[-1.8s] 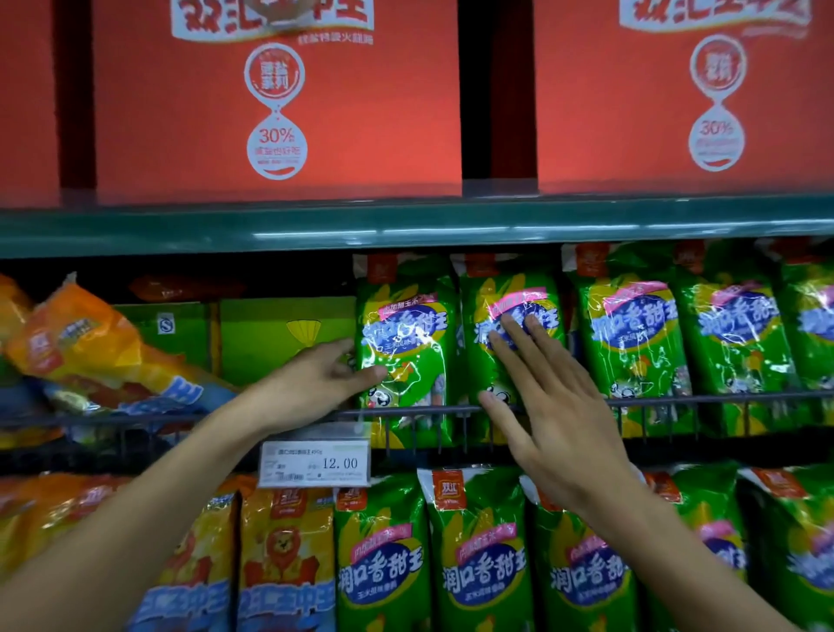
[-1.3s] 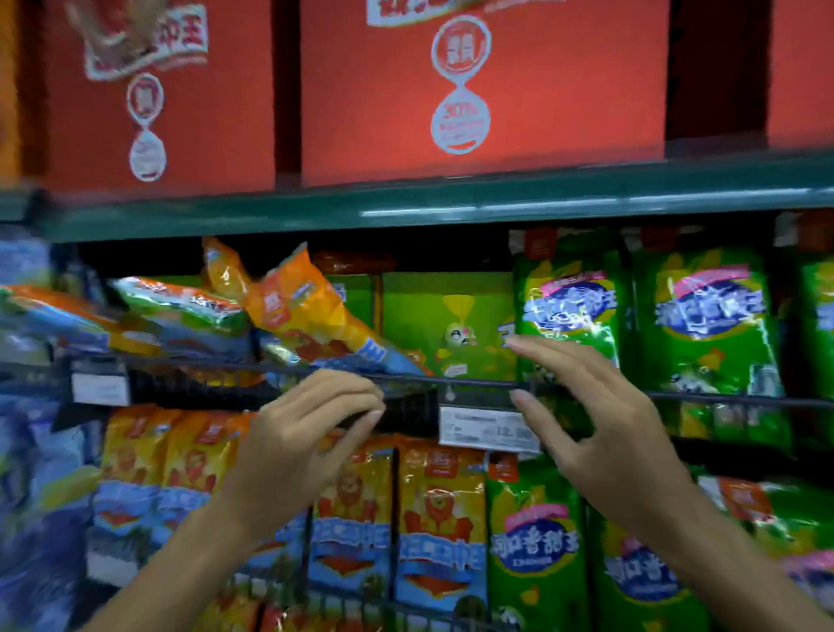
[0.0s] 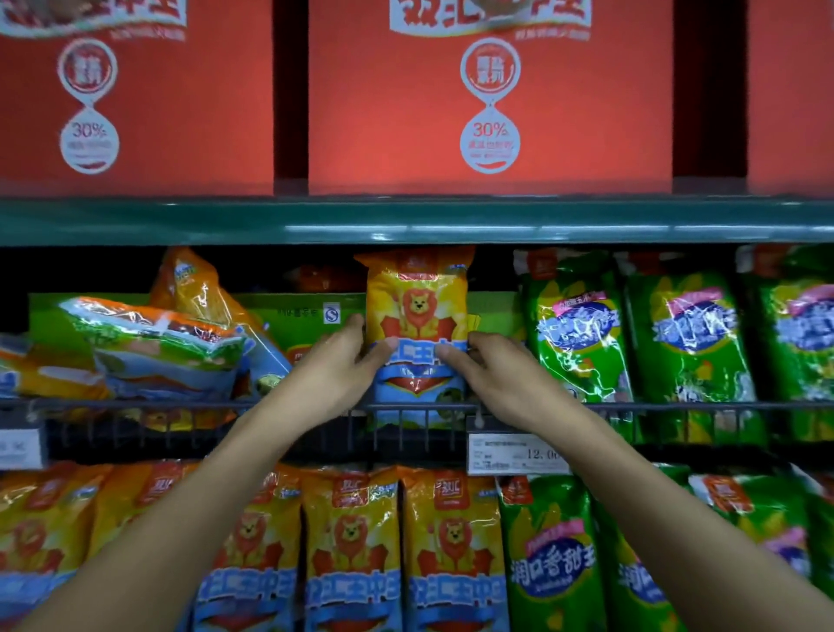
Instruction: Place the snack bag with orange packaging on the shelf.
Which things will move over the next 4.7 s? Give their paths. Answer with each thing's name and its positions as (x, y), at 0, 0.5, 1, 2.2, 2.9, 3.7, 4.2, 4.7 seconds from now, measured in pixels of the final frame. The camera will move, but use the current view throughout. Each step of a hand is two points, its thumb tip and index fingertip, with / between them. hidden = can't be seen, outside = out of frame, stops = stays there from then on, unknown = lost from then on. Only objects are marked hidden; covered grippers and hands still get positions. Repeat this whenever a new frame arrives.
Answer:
orange lion snack bag: (417, 339) (432, 350) (418, 350) (331, 346) stops
orange lion snack bag: (215, 306) (215, 306) (215, 306) (185, 303) (257, 338) (285, 341) (266, 341) (199, 308)
left hand: (396, 337)/(383, 338) (409, 336)/(393, 336) (392, 342)/(382, 350) (216, 449)/(237, 375) (220, 370)/(233, 318) (274, 351)/(266, 289) (230, 399)/(252, 371) (99, 389)/(73, 322)
right hand: (438, 344)/(467, 373) (456, 347)/(488, 377) (445, 352)/(466, 365) (248, 384)/(247, 332) (300, 366)/(326, 325) (332, 345)/(356, 295) (299, 363)/(316, 304) (150, 374)/(170, 286)

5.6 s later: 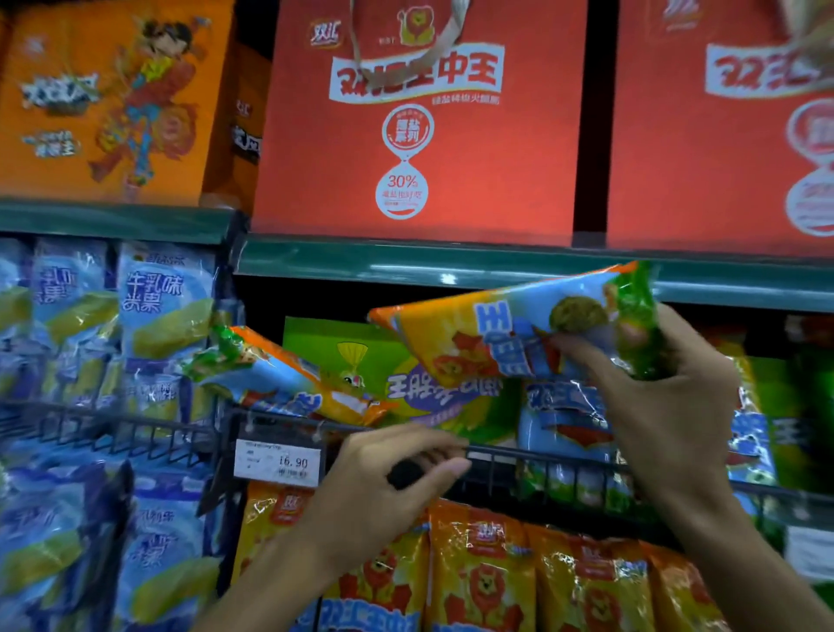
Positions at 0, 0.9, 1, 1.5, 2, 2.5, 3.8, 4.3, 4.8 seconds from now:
orange lion snack bag: (521, 332) (462, 428) (462, 439) (448, 446) (488, 307) (450, 363) (466, 385) (463, 380) (435, 379)
left hand: (460, 458)/(463, 436) (448, 336)/(472, 336) (441, 330)/(473, 341) (413, 317)/(428, 341) (432, 377)/(428, 322) (431, 399)/(428, 365) (441, 387)/(448, 330) (481, 418)/(493, 359) (283, 461)/(305, 426)
right hand: (560, 342)/(587, 304) (488, 309)/(480, 328) (487, 315)/(477, 331) (466, 382)/(469, 349) (494, 348)/(501, 304) (458, 394)/(463, 358) (493, 409)/(500, 350) (511, 428)/(524, 363) (394, 448)/(405, 376)

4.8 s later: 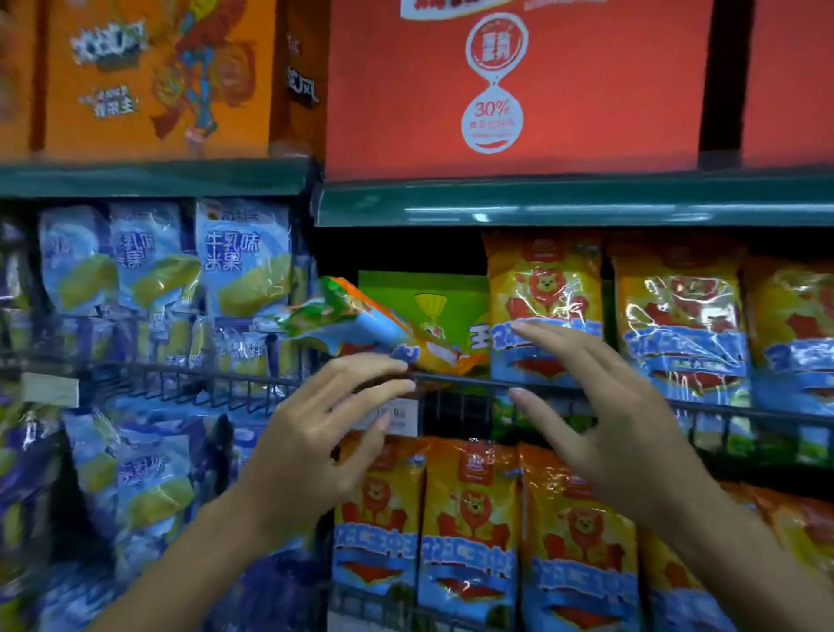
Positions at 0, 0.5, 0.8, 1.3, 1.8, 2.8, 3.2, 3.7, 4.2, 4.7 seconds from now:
orange lion snack bag: (371, 332) (352, 324) (336, 279) (340, 268) (418, 274) (412, 308) (409, 311) (397, 318) (398, 321) (395, 313)
left hand: (393, 410)/(408, 375) (326, 345)/(303, 274) (326, 316)/(314, 260) (292, 310)/(286, 278) (303, 317)/(308, 266) (395, 319)/(395, 277) (389, 321)/(404, 297) (371, 309)/(365, 260) (379, 312)/(366, 250) (373, 296)/(371, 244)
right hand: (513, 394)/(516, 322) (384, 356)/(391, 302) (374, 300)/(365, 229) (388, 355)/(425, 327) (414, 290)/(443, 263) (418, 299)/(420, 291) (423, 309)/(441, 298) (417, 298)/(449, 284) (414, 324)/(450, 271) (411, 320)/(433, 314)

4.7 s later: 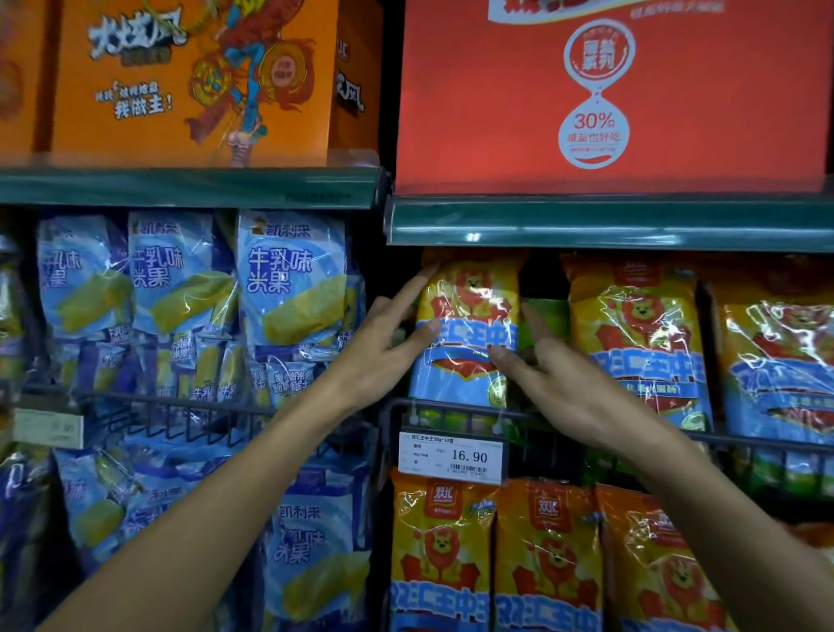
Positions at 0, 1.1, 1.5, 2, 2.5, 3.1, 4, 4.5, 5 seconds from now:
orange lion snack bag: (639, 358) (652, 363) (649, 366) (632, 343) (596, 356) (591, 356) (578, 360) (571, 360) (574, 348)
left hand: (441, 322)/(436, 264) (583, 377)/(577, 305) (605, 353)/(573, 296) (581, 313)/(562, 252) (543, 327)/(538, 255) (539, 373)/(566, 325) (553, 373)/(545, 292) (524, 353)/(511, 281) (514, 371)/(507, 303)
right hand: (488, 350)/(498, 341) (658, 381)/(708, 304) (676, 393)/(698, 340) (652, 393)/(672, 329) (630, 392)/(648, 312) (622, 387)/(638, 306) (573, 366)/(581, 290) (534, 342)/(542, 281) (543, 381)/(552, 309)

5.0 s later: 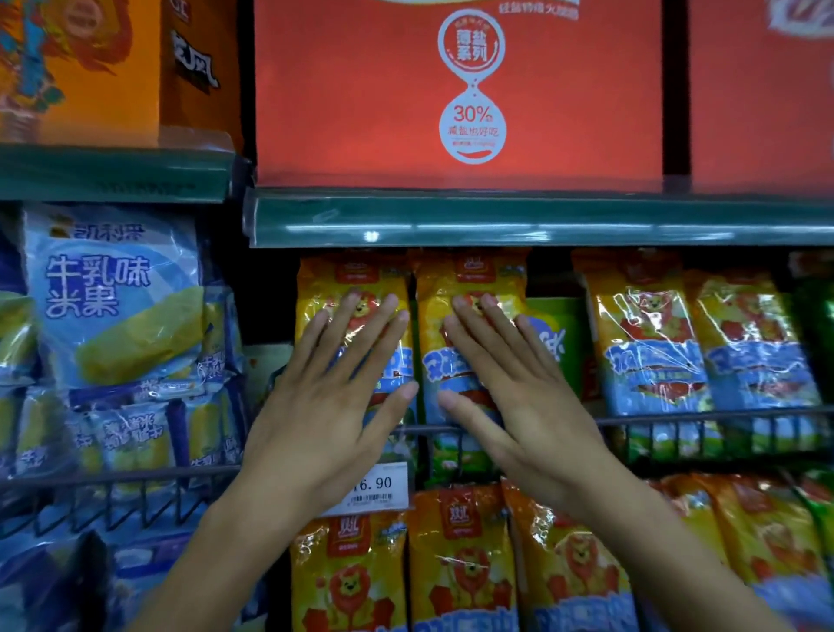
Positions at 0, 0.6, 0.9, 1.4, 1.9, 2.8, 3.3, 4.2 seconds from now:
orange lion snack bag: (753, 358) (753, 358) (753, 358) (753, 358) (753, 358) (753, 358) (743, 354) (702, 349)
orange lion snack bag: (648, 354) (655, 352) (649, 348) (603, 348) (598, 354) (596, 354) (578, 346) (578, 346)
left hand: (412, 383)/(400, 308) (623, 340)/(603, 303) (625, 337)/(585, 294) (589, 336)/(562, 299) (580, 356)/(587, 289) (618, 370)/(616, 302) (743, 356)/(688, 299) (708, 359)/(660, 312)
right hand: (443, 390)/(446, 311) (722, 384)/(709, 325) (742, 389)/(707, 333) (670, 363)/(674, 284) (645, 372)/(646, 295) (648, 379)/(627, 310) outside/(815, 313) (776, 360)/(750, 288)

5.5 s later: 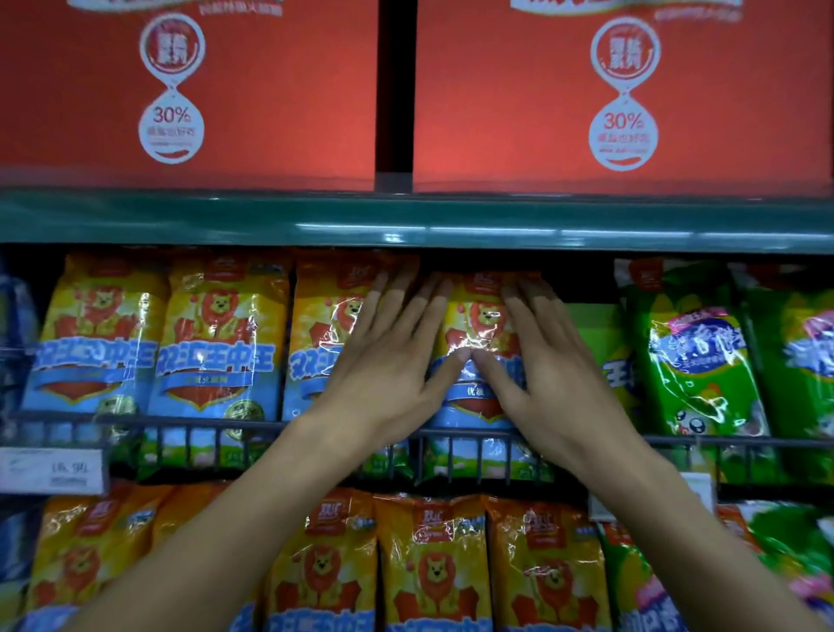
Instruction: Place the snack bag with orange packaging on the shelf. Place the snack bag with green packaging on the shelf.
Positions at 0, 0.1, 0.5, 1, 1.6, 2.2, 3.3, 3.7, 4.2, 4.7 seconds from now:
green corn snack bag: (693, 365) (693, 365) (693, 365) (685, 362) (664, 345) (619, 355) (641, 362) (652, 361) (684, 359) (684, 359)
green corn snack bag: (798, 367) (798, 367) (798, 367) (798, 367) (798, 367) (798, 367) (798, 367) (798, 367) (805, 365) (759, 351)
left hand: (467, 346)/(451, 279) (458, 357)/(461, 289) (459, 369)/(463, 297) (644, 377)/(638, 343) (664, 344)/(618, 313) (622, 366)/(557, 303) (649, 379)/(634, 304) (661, 395)/(639, 323) (820, 367)/(736, 328) (775, 342)/(704, 302)
right hand: (480, 349)/(505, 291) (483, 360)/(516, 287) (513, 375)/(528, 301) (742, 404)/(762, 332) (740, 400)/(741, 319) (679, 396)/(691, 303) (675, 350)/(671, 288) (733, 392)/(715, 317) outside outside

